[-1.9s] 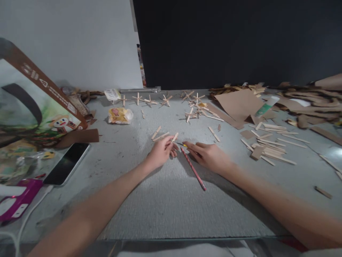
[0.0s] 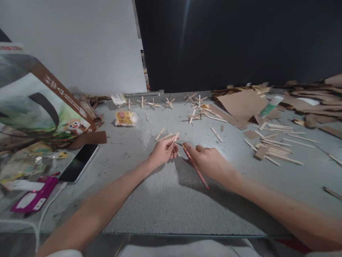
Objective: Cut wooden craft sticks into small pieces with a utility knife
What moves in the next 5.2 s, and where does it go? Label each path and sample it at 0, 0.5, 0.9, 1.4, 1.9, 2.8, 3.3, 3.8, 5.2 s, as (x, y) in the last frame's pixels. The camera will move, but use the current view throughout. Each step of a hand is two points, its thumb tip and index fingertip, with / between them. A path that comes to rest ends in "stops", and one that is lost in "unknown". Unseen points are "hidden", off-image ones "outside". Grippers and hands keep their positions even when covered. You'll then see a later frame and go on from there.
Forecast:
yellow and black utility knife: (185, 146) (186, 146) (190, 143) (191, 144) (191, 144) (192, 144) (192, 144) (191, 144) (188, 143)
left hand: (180, 142)/(182, 139) (179, 140)/(177, 138) (182, 142)/(179, 144) (183, 142)/(179, 149) (182, 143)/(178, 149) (183, 143)/(179, 149) (182, 143)/(179, 149) (174, 147)/(176, 143) (178, 155)/(179, 138)
right hand: (194, 156)/(185, 147) (192, 152)/(185, 144) (189, 147)/(191, 147) (191, 146)/(191, 148) (191, 146)/(191, 149) (191, 146)/(191, 149) (191, 146)/(192, 150) (191, 146)/(191, 147) (188, 143)/(183, 146)

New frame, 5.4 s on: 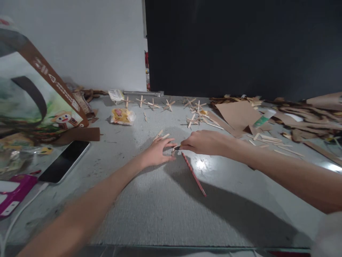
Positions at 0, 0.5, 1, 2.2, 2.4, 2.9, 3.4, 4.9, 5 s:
yellow and black utility knife: (183, 148) (178, 146) (179, 146) (194, 142) (193, 143) (194, 142) (197, 139) (200, 139) (199, 144)
wooden craft stick: (174, 149) (174, 151) (173, 150) (172, 149) (172, 149) (166, 138) (168, 137) (180, 153) (178, 147)
left hand: (177, 159)/(177, 141) (177, 159)/(179, 141) (177, 160)/(177, 139) (161, 147)/(165, 148) (164, 147)/(164, 148) (163, 141)/(165, 144) (167, 135)/(168, 143) (185, 153)/(181, 162) (183, 148)/(178, 157)
right hand: (183, 147)/(186, 151) (180, 145)/(182, 148) (182, 145)/(182, 147) (194, 146)/(190, 139) (193, 147)/(190, 138) (196, 146)/(191, 145) (198, 143)/(193, 144) (195, 144)/(193, 145) (197, 146)/(191, 143)

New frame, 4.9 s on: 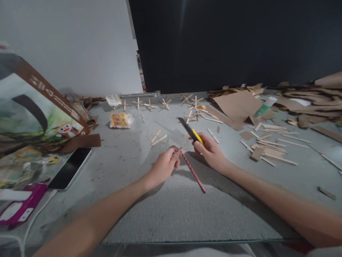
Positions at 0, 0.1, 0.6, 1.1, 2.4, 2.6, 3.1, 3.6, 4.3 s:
yellow and black utility knife: (196, 136) (195, 141) (190, 141) (189, 142) stops
wooden craft stick: (177, 151) (174, 146) (169, 139) (169, 138) (168, 139) (166, 138) (168, 138) stops
left hand: (182, 151)/(179, 161) (179, 147)/(175, 155) (172, 141)/(169, 149) stops
right hand: (191, 142)/(190, 143) (193, 144)/(188, 140) (192, 144)/(183, 138) (191, 145)/(183, 139) (188, 146)/(181, 142) stops

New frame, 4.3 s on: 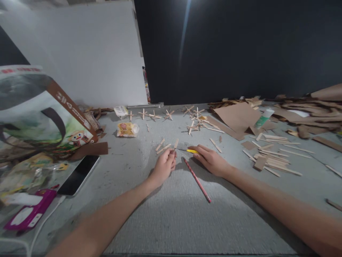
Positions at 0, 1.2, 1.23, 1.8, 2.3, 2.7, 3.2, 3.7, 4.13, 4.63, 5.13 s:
yellow and black utility knife: (192, 151) (192, 152) (192, 152) (191, 151) (191, 151) (192, 151) (191, 150) (192, 152) (191, 152) (189, 155) (197, 146)
right hand: (194, 154)/(186, 150) (193, 154)/(186, 151) (193, 154)/(186, 151) (192, 154)/(185, 150) (192, 154)/(184, 150) (193, 154)/(185, 149) (193, 153)/(184, 149) (193, 154)/(185, 150) (192, 155)/(186, 151) (191, 159)/(185, 151) (196, 151)/(194, 155)

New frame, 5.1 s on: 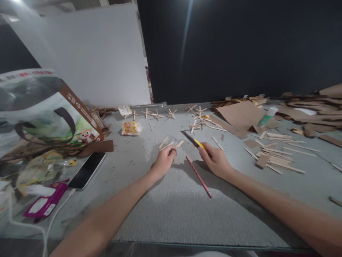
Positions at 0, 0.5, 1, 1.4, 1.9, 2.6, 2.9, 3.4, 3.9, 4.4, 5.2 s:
yellow and black utility knife: (198, 143) (196, 149) (198, 144) (197, 147) (195, 149) (195, 149) (194, 149) (195, 150) (193, 148) stops
wooden craft stick: (177, 146) (180, 151) (181, 145) (182, 140) stops
left hand: (178, 149)/(175, 157) (189, 153)/(182, 160) (183, 148)/(184, 152) (182, 142)/(183, 143) (182, 140)/(183, 142) stops
right hand: (198, 148)/(196, 152) (187, 155)/(194, 162) (193, 150)/(194, 145) (196, 150)/(192, 139) (195, 152)/(190, 142) stops

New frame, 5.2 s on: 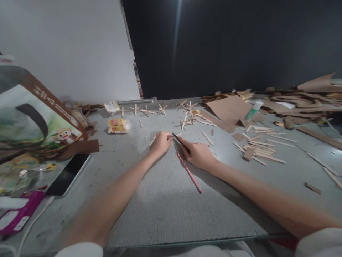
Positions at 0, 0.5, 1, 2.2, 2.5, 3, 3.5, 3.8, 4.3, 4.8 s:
yellow and black utility knife: (183, 145) (184, 147) (185, 147) (183, 145) (184, 147) (182, 145) (184, 149) (184, 147) (187, 146) (195, 142)
right hand: (185, 149)/(179, 138) (185, 150)/(180, 139) (185, 150)/(179, 139) (184, 150)/(178, 139) (185, 150)/(179, 138) (184, 149)/(178, 138) (185, 153)/(180, 142) (185, 152)/(180, 141) (184, 146)/(178, 146) (191, 135)/(195, 143)

